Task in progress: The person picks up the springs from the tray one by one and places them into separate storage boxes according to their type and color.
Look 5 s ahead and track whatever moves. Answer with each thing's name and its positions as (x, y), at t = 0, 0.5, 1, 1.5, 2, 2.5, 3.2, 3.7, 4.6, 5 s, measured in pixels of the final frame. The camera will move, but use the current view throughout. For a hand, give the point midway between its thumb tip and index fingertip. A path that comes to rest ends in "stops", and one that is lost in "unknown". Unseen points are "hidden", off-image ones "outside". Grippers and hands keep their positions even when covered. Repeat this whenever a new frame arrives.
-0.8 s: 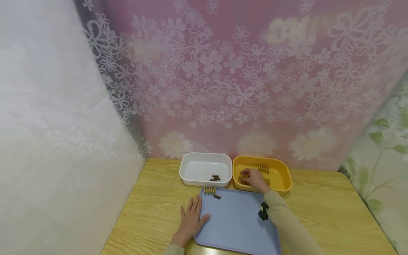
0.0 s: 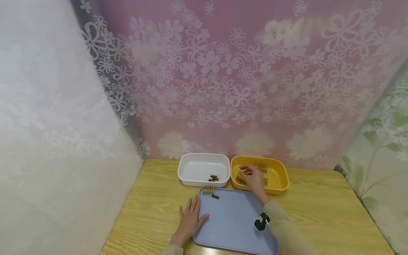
small brown spring: (215, 197) (215, 197) (215, 197) (215, 197) (217, 196) (220, 192) (221, 181) (218, 167) (213, 173) (213, 174)
right hand: (243, 170) (232, 177) (221, 189) (218, 195) (219, 198) (221, 193) (223, 181) (219, 168) (216, 172) (216, 173)

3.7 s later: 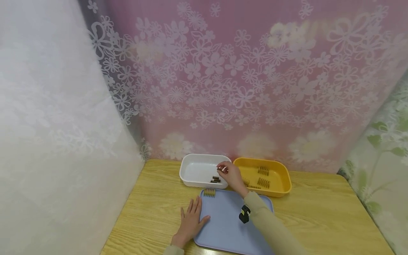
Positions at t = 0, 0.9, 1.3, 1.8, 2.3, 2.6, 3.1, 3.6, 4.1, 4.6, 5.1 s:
small brown spring: (221, 169) (215, 175) stops
right hand: (222, 169) (218, 173) (217, 174) (218, 167) (215, 178) (214, 184) (212, 190) (210, 192) (208, 195) (210, 196) (213, 193)

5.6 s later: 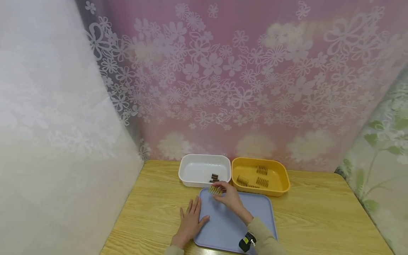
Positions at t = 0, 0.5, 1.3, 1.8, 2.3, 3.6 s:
large yellow spring: (216, 190) (228, 180) (244, 173) (245, 173) (245, 170) (248, 169)
right hand: (217, 190) (229, 180) (246, 173) (247, 174) (247, 171) (249, 178)

